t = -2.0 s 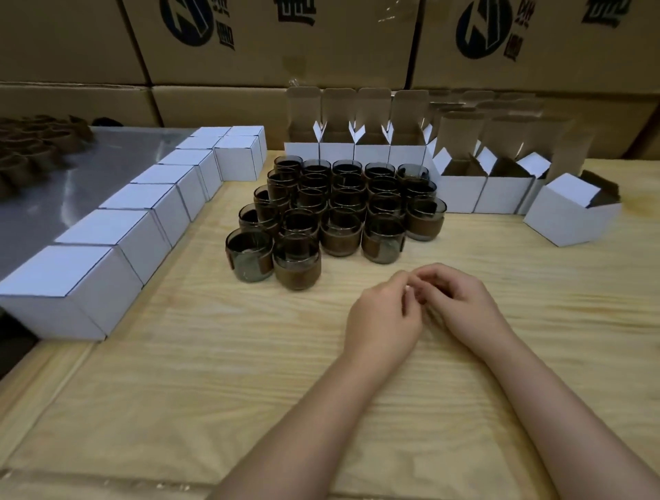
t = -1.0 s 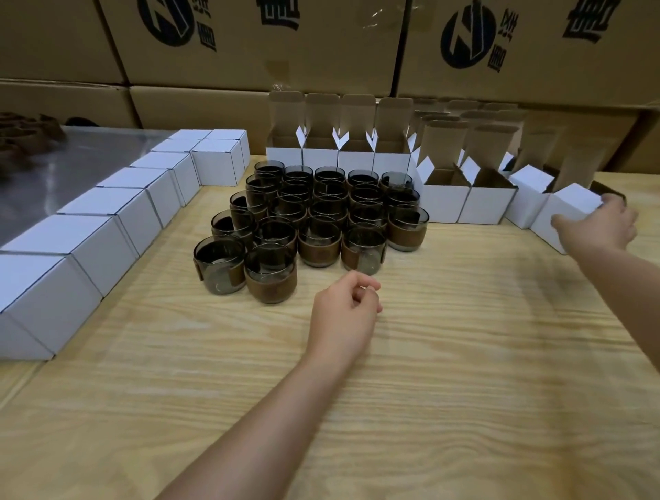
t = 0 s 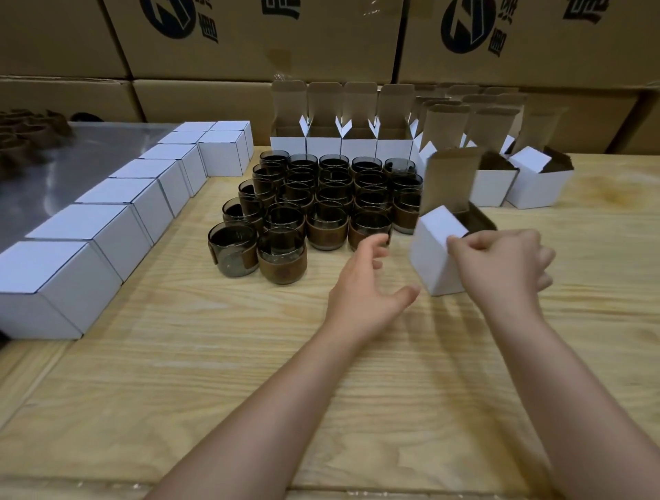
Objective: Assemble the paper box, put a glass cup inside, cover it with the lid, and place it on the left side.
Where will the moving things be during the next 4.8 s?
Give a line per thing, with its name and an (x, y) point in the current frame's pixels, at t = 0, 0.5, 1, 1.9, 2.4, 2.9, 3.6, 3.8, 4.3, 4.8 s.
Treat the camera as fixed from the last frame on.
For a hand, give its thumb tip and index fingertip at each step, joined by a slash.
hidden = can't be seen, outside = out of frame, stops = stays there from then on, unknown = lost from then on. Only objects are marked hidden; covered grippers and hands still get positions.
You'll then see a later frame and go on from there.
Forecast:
white paper box: (450, 253) (426, 281) (433, 285) (436, 295) (435, 274) (439, 274) (421, 285) stops
smoked glass cup with brown sleeve: (282, 258) (282, 258) (282, 258) (282, 258) (281, 259) (286, 245) (420, 230) (421, 246) (420, 256) (423, 255)
left hand: (423, 287)/(391, 235) (443, 305)/(397, 223) (434, 301)/(417, 219) (434, 314)/(394, 249) (411, 302)/(405, 278) (384, 302)/(376, 271) (421, 297)/(377, 237) (419, 296)/(376, 237) (419, 295)/(374, 236) (419, 294)/(399, 232)
right hand: (454, 233)/(451, 243) (438, 240)/(432, 237) (473, 270)/(441, 229) (478, 262)/(455, 223) (269, 247)/(277, 230) (267, 240)/(277, 222) (411, 222)/(423, 194) (406, 244)/(421, 210) (400, 234)/(416, 229) (453, 232)/(465, 206)

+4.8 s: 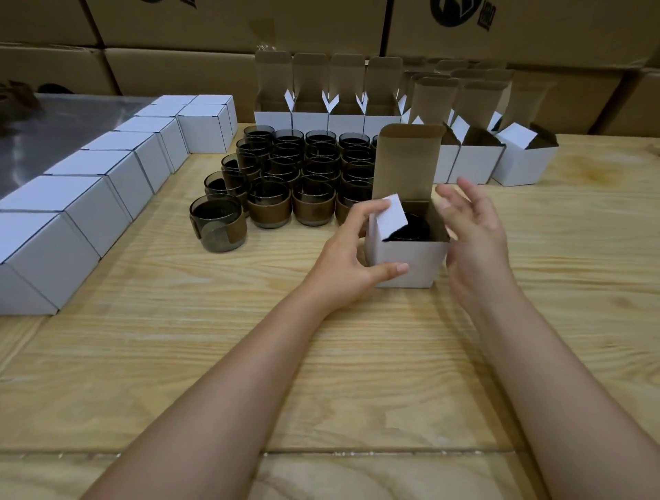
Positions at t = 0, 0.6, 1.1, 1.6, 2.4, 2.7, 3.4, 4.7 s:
white paper box: (408, 249) (404, 250) (402, 245) (399, 245) (281, 268) (159, 259) (190, 162) (192, 140)
left hand: (406, 266)/(387, 204) (403, 261)/(385, 203) (395, 262)/(357, 216) (397, 263)/(393, 221) (301, 256)/(268, 270) (161, 224)/(128, 252) (187, 149)/(190, 158) (365, 212)/(379, 210)
right hand: (440, 205)/(452, 179) (404, 218)/(428, 203) (409, 229)/(418, 213) (409, 224)/(416, 230) (369, 243)/(352, 237) (370, 245)/(351, 245) (384, 230)/(354, 246) (378, 244)/(358, 245)

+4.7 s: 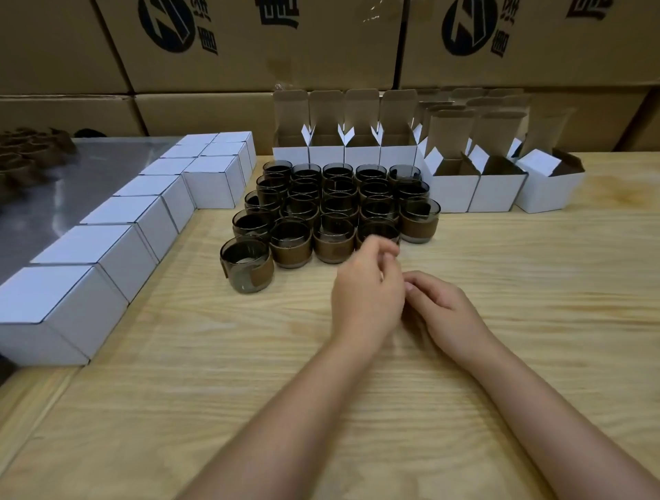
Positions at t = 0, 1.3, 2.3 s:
white paper box: (550, 182) (539, 183) (418, 272)
left hand: (387, 254)/(401, 252) (392, 278)/(395, 287) (419, 259)/(388, 234)
right hand: (400, 285)/(381, 287) (549, 185)/(554, 186) (418, 262)/(422, 266)

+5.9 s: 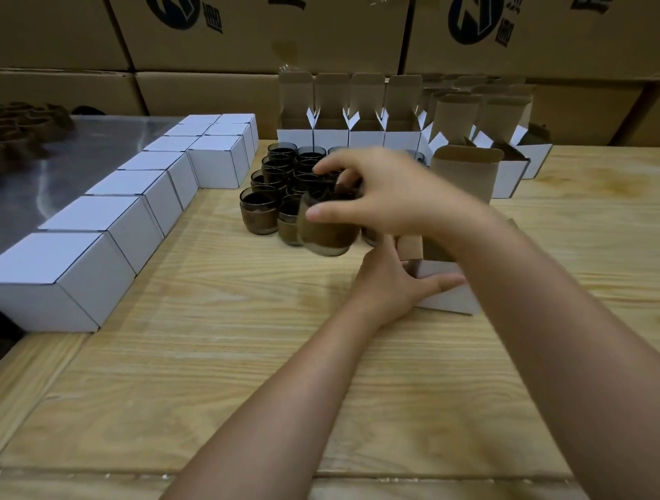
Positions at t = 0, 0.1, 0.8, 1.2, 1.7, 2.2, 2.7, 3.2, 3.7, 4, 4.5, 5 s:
smoked glass cup with brown sleeve: (329, 223) (372, 207) (437, 235) (442, 245) (436, 244) (436, 241) (449, 246) (453, 244) (446, 244) hidden hidden hidden
right hand: (303, 209)/(306, 164) (347, 191)/(344, 154) (404, 229)/(446, 221) (485, 189)/(478, 189) (457, 236)/(458, 199) (457, 228)/(471, 198) (484, 196)/(475, 216) (488, 189)/(452, 209) (451, 242)/(463, 202) (453, 237)/(456, 223) (444, 253)/(451, 239) (460, 247)/(446, 244)

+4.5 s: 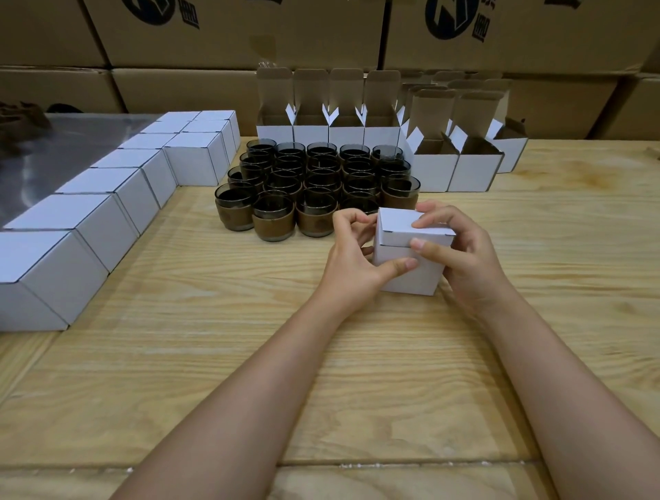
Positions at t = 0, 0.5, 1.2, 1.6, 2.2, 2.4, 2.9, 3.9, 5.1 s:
white paper box: (411, 255) (411, 253) (241, 256) (178, 209) (185, 172) stops
white paper box: (432, 166) (432, 166) (432, 166) (432, 166) (432, 166) (432, 166) (432, 166) (428, 164) (403, 242)
left hand: (411, 260)/(369, 223) (410, 256)/(393, 229) (253, 272)/(232, 273) (189, 221)/(176, 215) (182, 203)/(184, 168) (183, 202)/(187, 166) (291, 224)/(309, 214) (358, 260)/(371, 260) (379, 238)/(355, 215)
right hand: (411, 245)/(417, 231) (429, 239)/(414, 236) (442, 222)/(420, 221) (439, 224)/(417, 222) (436, 226)/(414, 226) (434, 226)/(412, 226) (421, 231)/(408, 231) (432, 166)/(432, 138) (382, 242)/(390, 237)

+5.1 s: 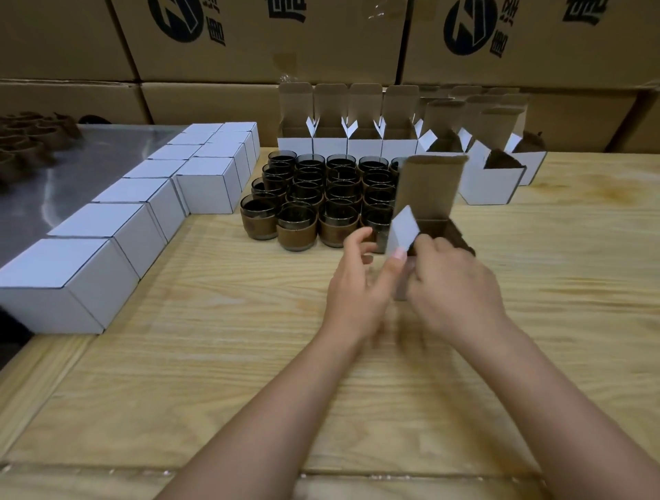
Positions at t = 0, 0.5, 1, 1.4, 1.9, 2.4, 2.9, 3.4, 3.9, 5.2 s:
white paper box: (428, 256) (408, 276) (412, 282) (407, 282) (405, 288) (398, 282) (386, 271) (387, 271) (388, 272) (393, 273)
smoked glass cup with brown sleeve: (422, 207) (422, 207) (422, 207) (422, 207) (422, 207) (422, 207) (427, 213) (443, 221) (401, 212) (390, 253)
left hand: (407, 252)/(379, 228) (391, 241)/(384, 225) (405, 248)/(384, 228) (363, 241)/(361, 221) (390, 263)/(378, 225) (397, 274)/(371, 224) (387, 259)/(358, 215) (386, 257)/(357, 214) (387, 261)/(352, 219) (341, 221)/(361, 210)
right hand: (407, 255)/(414, 250) (435, 228)/(422, 223) (460, 235)/(440, 218) (450, 257)/(436, 225) (445, 251)/(421, 217) (463, 194)/(450, 178) (414, 215)/(431, 223) (434, 217)/(460, 188) (407, 204)/(395, 166) (421, 203)/(424, 171)

